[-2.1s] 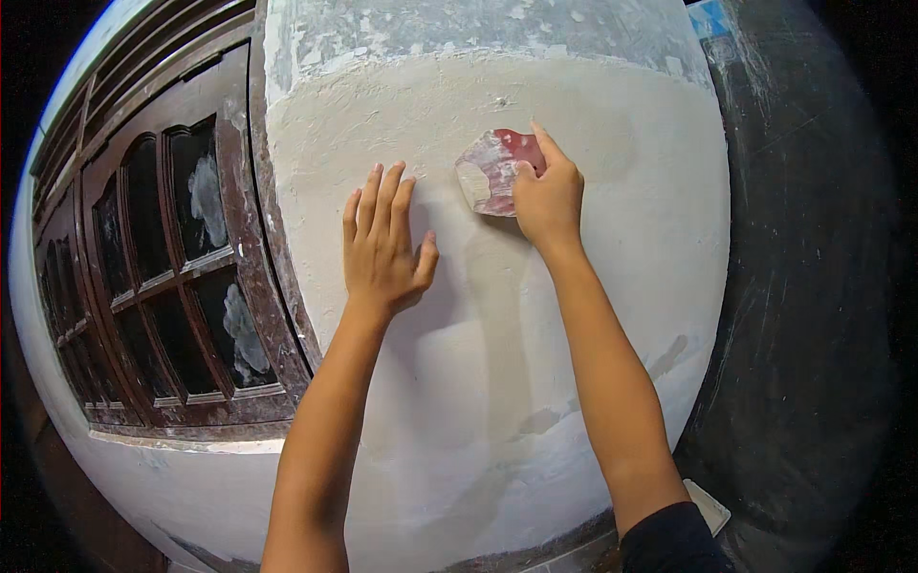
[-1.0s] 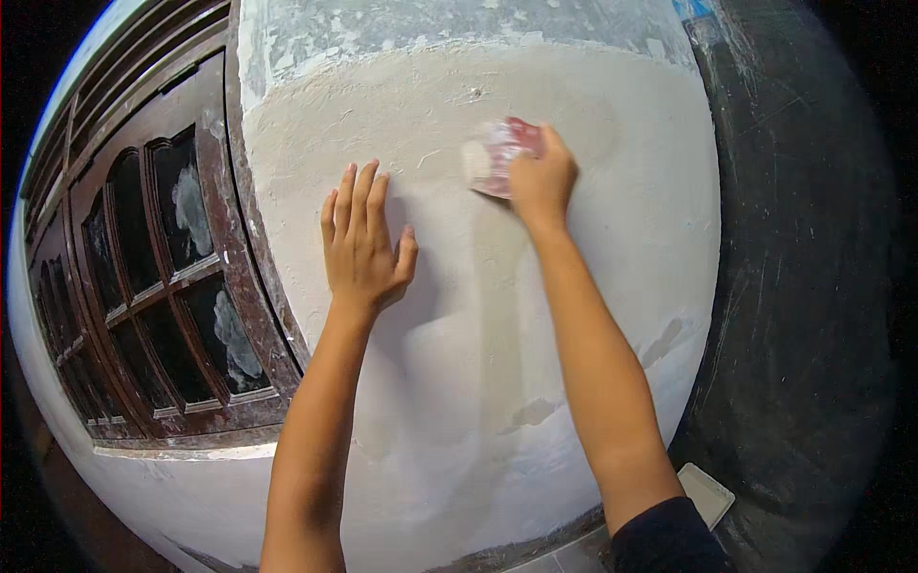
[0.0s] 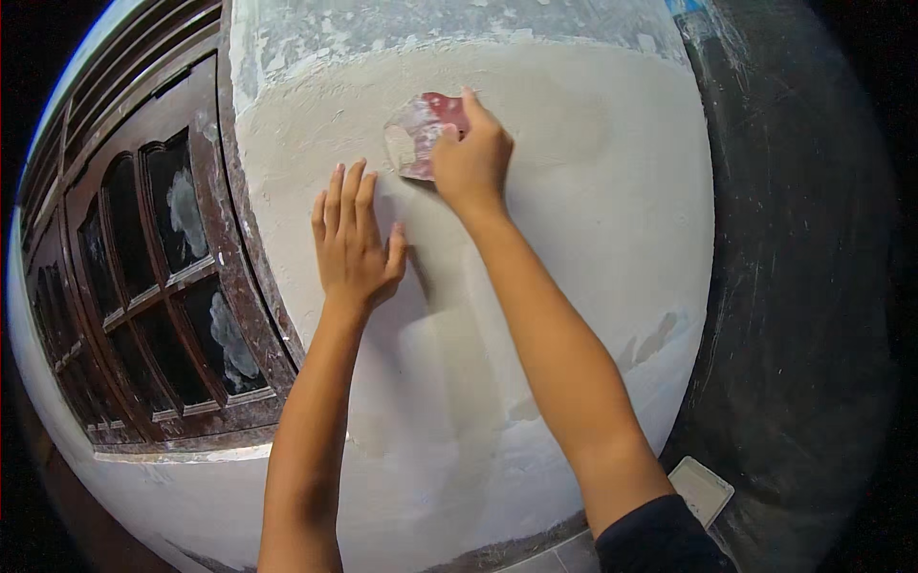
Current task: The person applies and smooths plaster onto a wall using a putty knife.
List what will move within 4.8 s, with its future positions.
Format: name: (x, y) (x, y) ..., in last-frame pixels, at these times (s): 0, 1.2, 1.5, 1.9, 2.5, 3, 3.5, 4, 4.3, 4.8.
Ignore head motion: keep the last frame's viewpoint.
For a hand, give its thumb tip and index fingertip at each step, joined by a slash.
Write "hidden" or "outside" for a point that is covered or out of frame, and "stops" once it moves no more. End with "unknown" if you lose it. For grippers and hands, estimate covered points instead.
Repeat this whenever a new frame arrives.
red plastic putty knife: (425, 136) (557, 154) (528, 161) (521, 152) (465, 149) (565, 165) (582, 172) (576, 170) (513, 153) (590, 175)
right hand: (457, 131)/(469, 101) (576, 155)/(587, 131) (558, 160)/(568, 136) (558, 152)/(567, 123) (499, 145)/(508, 117) (586, 167)/(595, 145) (594, 173)/(599, 158) (592, 171)/(599, 152) (541, 151)/(548, 128) (609, 174)/(618, 157)

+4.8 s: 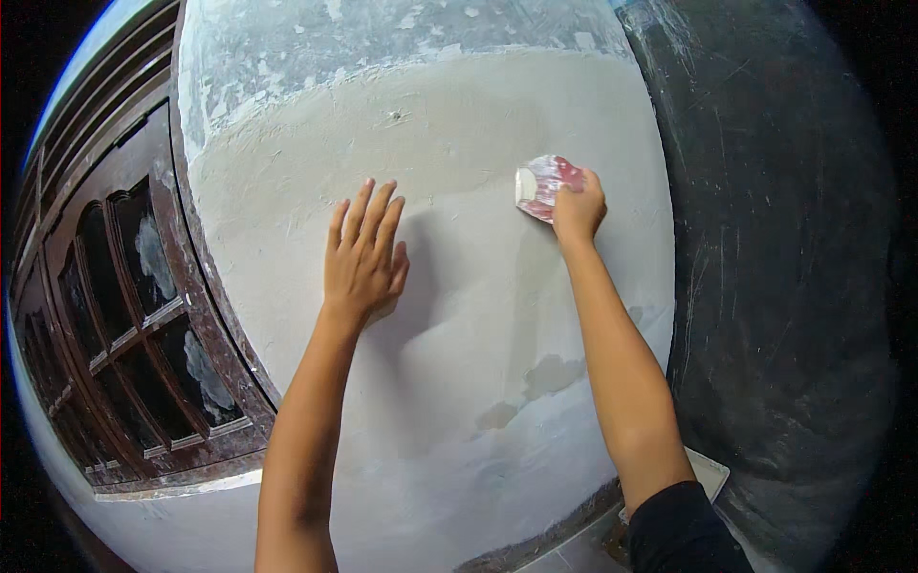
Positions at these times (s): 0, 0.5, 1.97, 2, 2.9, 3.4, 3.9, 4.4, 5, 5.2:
red plastic putty knife: (548, 188) (452, 181) (634, 364) (635, 370) (644, 415) (641, 420) (647, 425) (643, 430) (644, 437) (638, 441)
left hand: (393, 249)/(400, 198) (392, 247)/(389, 194) (583, 398)/(587, 378) (585, 405)/(589, 386) (616, 480)/(611, 465) (622, 483)/(618, 469) (622, 494)/(616, 481) (617, 500)/(611, 487) (615, 506)/(609, 493) (612, 510)/(605, 497)
right hand: (566, 186)/(575, 167) (479, 176)/(487, 154) (640, 354)/(638, 355) (640, 362)/(639, 363) (650, 411)/(642, 409) (651, 418)/(638, 414) (647, 424)/(642, 421) (644, 419)/(641, 421) (648, 427)/(644, 425) (641, 432)/(637, 432)

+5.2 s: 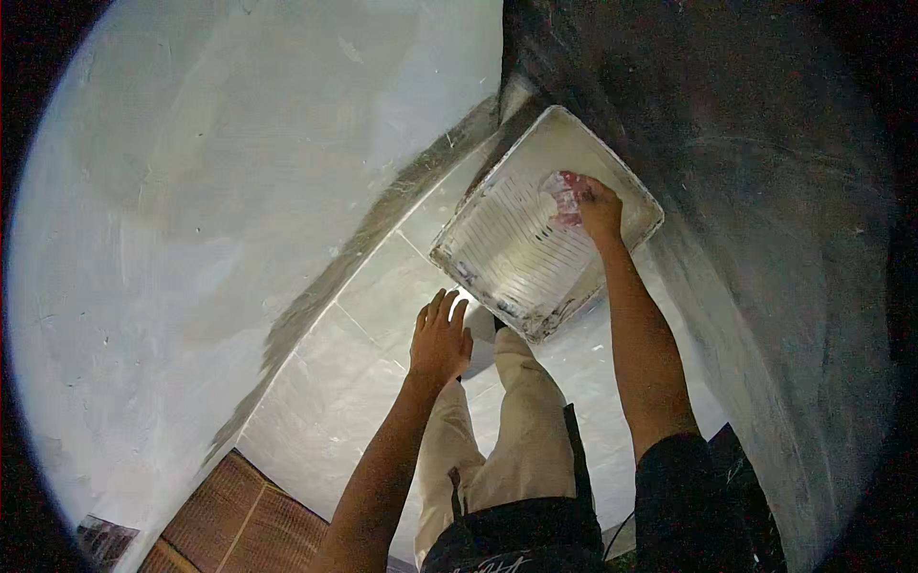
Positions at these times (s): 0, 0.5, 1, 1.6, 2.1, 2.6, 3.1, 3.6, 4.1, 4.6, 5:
red plastic putty knife: (562, 198) (512, 201) (434, 73) (467, 99) (479, 120) (369, 122) outside outside hidden hidden hidden
left hand: (465, 332)/(463, 300) (430, 322)/(427, 290) (317, 284)/(308, 240) (323, 270)/(311, 245) (272, 311)/(249, 323) (315, 243)/(295, 230) (280, 224)/(228, 197) (253, 226)/(199, 183) (267, 199)/(236, 147) (295, 177)/(260, 120) (296, 174)/(259, 120)
right hand: (576, 187)/(569, 179) (537, 196)/(533, 190) (481, 142)/(476, 85) (495, 132)/(487, 71) (498, 149)/(484, 97) (465, 102)/(443, 108) (348, 38)/(278, 18) (375, 48)/(321, 16) unknown

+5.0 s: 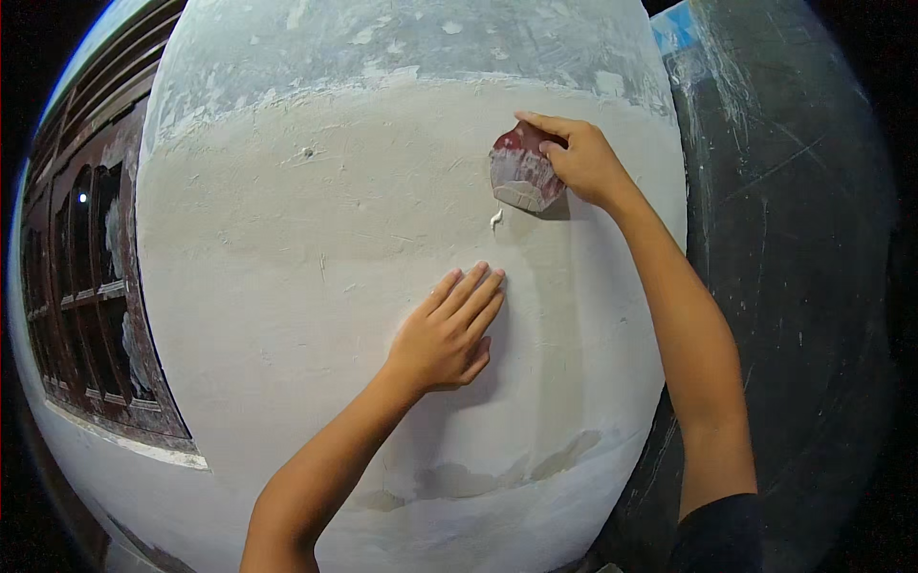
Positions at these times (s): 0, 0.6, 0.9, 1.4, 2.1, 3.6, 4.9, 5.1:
red plastic putty knife: (526, 168) (524, 161) (502, 188) (528, 161) (511, 186) (499, 192) (558, 194) (545, 198)
left hand: (483, 343)/(499, 292) (482, 344)/(499, 290) (477, 343)/(494, 290) (481, 340)/(499, 288) (477, 341)/(494, 289) (474, 340)/(491, 289) (459, 339)/(481, 294) (458, 337)/(479, 292)
right hand: (553, 134)/(530, 103) (551, 143)/(532, 112) (532, 162)/(513, 129) (553, 144)/(539, 111) (545, 166)/(533, 134) (533, 174)/(526, 142) (589, 192)/(597, 160) (573, 194)/(575, 163)

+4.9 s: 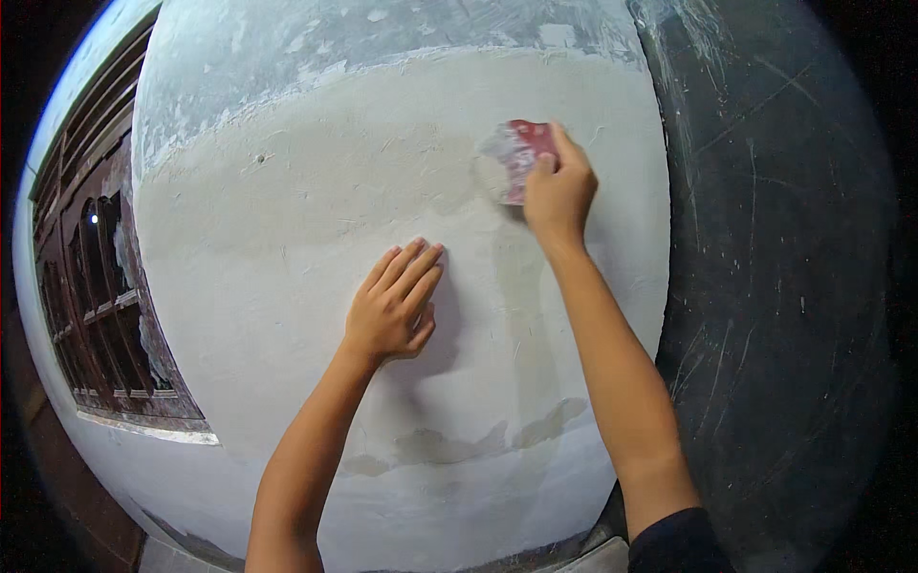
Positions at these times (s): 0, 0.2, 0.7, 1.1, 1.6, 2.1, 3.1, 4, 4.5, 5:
red plastic putty knife: (515, 162) (501, 167) (555, 172) (599, 257) (617, 284) (634, 324) (627, 362) (636, 375) (647, 383) (641, 396)
left hand: (420, 313)/(438, 268) (419, 311)/(436, 266) (424, 307)/(441, 265) (456, 321)/(471, 279) (580, 372)/(594, 337) (586, 388)/(591, 361) (594, 455)/(599, 434) (600, 472)/(600, 454) (598, 483)/(597, 463) (594, 492)/(592, 473)
right hand: (547, 158)/(555, 123) (531, 161)/(532, 128) (574, 171)/(583, 143) (618, 255)/(622, 237) (636, 271)/(627, 263) (644, 315)/(637, 308) (638, 359)/(620, 356) (642, 372)/(628, 369) (645, 374)/(639, 377) (644, 383)/(638, 384)

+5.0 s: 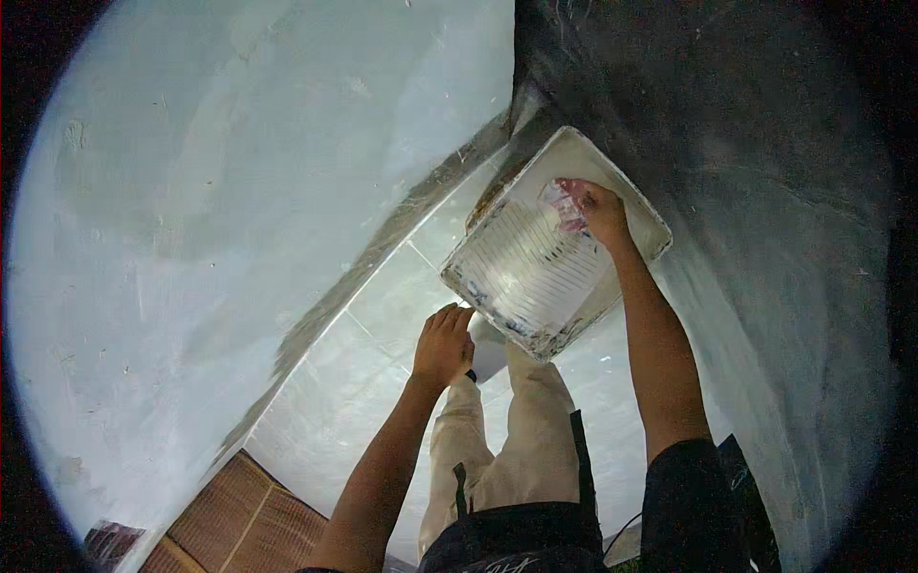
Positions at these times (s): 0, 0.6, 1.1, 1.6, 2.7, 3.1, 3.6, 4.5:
red plastic putty knife: (565, 205) (545, 215) (394, 113) hidden hidden hidden hidden hidden
left hand: (465, 338)/(469, 309) (428, 332)/(432, 301) (279, 314)/(257, 270) unknown
right hand: (577, 193)/(570, 183) (558, 206)/(549, 198) (444, 133)/(401, 64) unknown

